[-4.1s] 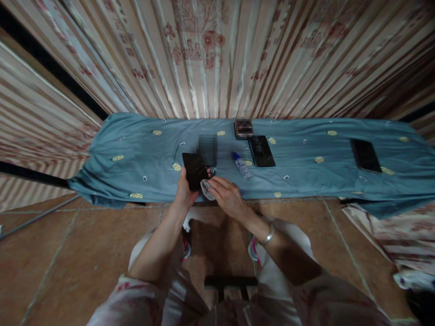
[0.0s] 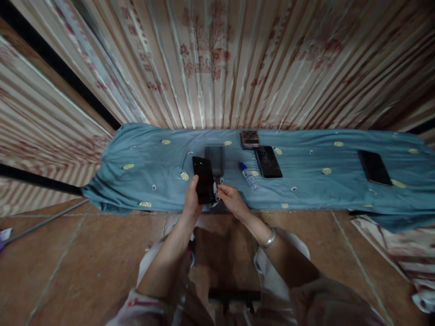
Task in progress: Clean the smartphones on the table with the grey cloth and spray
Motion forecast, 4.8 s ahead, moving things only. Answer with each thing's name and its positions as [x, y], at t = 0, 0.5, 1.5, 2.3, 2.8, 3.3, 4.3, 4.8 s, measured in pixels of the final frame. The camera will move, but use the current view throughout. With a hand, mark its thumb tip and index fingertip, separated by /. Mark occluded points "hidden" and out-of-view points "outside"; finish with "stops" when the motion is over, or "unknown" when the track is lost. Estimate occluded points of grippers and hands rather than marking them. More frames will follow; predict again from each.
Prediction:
dark teal smartphone: [204, 180] [200, 178] [214, 187] [217, 189] [207, 182] [211, 179] [227, 180] [228, 183]
small grey cloth: [215, 193] [215, 204] [211, 186] [220, 175] [210, 191] [213, 189] [241, 186] [243, 188]
left hand: [199, 174]/[208, 176] [192, 172]/[203, 172] [203, 179]/[217, 182] [208, 181]/[220, 179] [200, 177]/[211, 179] [211, 178]/[212, 172] [204, 174]/[208, 170] [212, 181]/[238, 189]
right hand: [214, 191]/[212, 195] [216, 197]/[213, 202] [216, 191]/[207, 180] [224, 180]/[217, 171] [214, 197]/[207, 187] [217, 192]/[210, 187] [237, 176]/[239, 180] [240, 177]/[239, 180]

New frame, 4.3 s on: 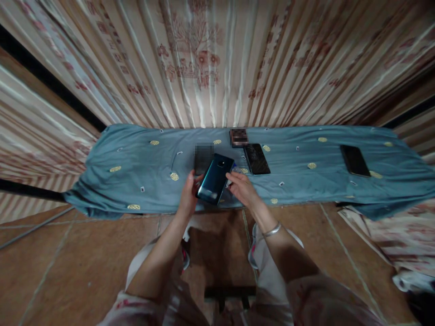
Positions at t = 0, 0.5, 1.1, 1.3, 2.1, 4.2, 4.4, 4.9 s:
small grey cloth: [229, 184] [231, 186] [228, 182] [226, 179] [209, 179] [216, 171] [220, 167] [229, 164]
left hand: [192, 174]/[197, 170] [201, 181]/[227, 188] [201, 182]/[225, 187] [200, 183]/[223, 187] [201, 183]/[213, 179] unknown
right hand: [224, 174]/[227, 178] [227, 175]/[227, 178] [223, 175]/[224, 180] [222, 175]/[222, 179] [214, 191]/[202, 181] [224, 184]/[213, 170] [227, 180]/[218, 164] [232, 174]/[226, 160]

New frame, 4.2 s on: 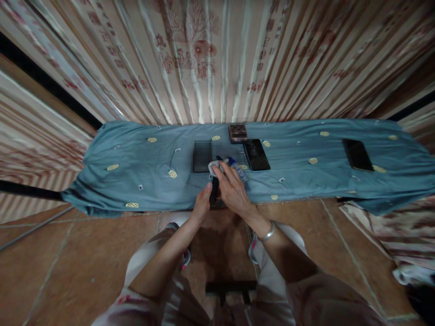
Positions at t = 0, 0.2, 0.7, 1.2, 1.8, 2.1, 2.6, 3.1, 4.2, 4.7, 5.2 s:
dark teal smartphone: hidden [218, 181] [220, 181] [220, 183] [215, 180] [209, 178] [213, 181] [207, 178] stops
small grey cloth: [214, 168] [218, 163] [227, 161] [225, 160] [227, 164] [220, 171] [226, 166] [219, 172] [220, 166] [218, 169] [212, 168]
right hand: [223, 180]/[211, 166] [226, 176]/[216, 160] [231, 171]/[224, 156] [231, 169]/[223, 158] [228, 167]/[223, 158] [222, 174]/[217, 166] [226, 171]/[221, 162] [221, 176]/[215, 167] [223, 175]/[216, 163] [221, 176]/[215, 165] [218, 182]/[209, 168]

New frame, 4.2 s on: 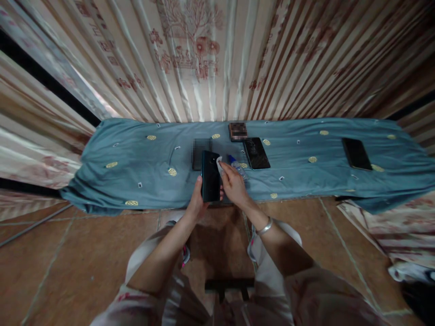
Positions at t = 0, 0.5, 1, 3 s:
right hand: [223, 173]/[216, 161] [221, 174]/[215, 163] [218, 180]/[209, 166] [217, 181]/[206, 166]

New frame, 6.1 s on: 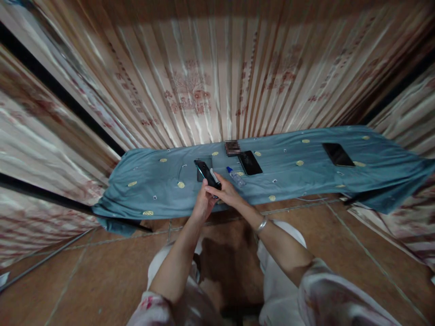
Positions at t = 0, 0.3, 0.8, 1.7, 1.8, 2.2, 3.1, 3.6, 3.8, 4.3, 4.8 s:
dark teal smartphone: [207, 176] [211, 177] [210, 178] [203, 181] [201, 180] [198, 177] [214, 177] [216, 185] [218, 188] [217, 190] [216, 191]
small grey cloth: [213, 174] [217, 177] [214, 185] [213, 193] [213, 192] [209, 188] [225, 167] [222, 170] [219, 170] [214, 170] hidden
left hand: [206, 179]/[217, 179] [212, 179]/[219, 183] [204, 174]/[210, 178] [200, 174]/[201, 178] [199, 174]/[198, 178] [201, 175]/[193, 173] [183, 175]/[205, 176] [190, 182]/[218, 185] [197, 184]/[229, 187] [202, 187]/[231, 186] [201, 188]/[228, 189]
right hand: [205, 188]/[209, 171] [211, 188]/[210, 176] [215, 189]/[210, 179] [219, 190]/[211, 188] [218, 191]/[212, 189] [215, 188]/[210, 186] [232, 163]/[228, 166] [230, 164]/[228, 170] unknown

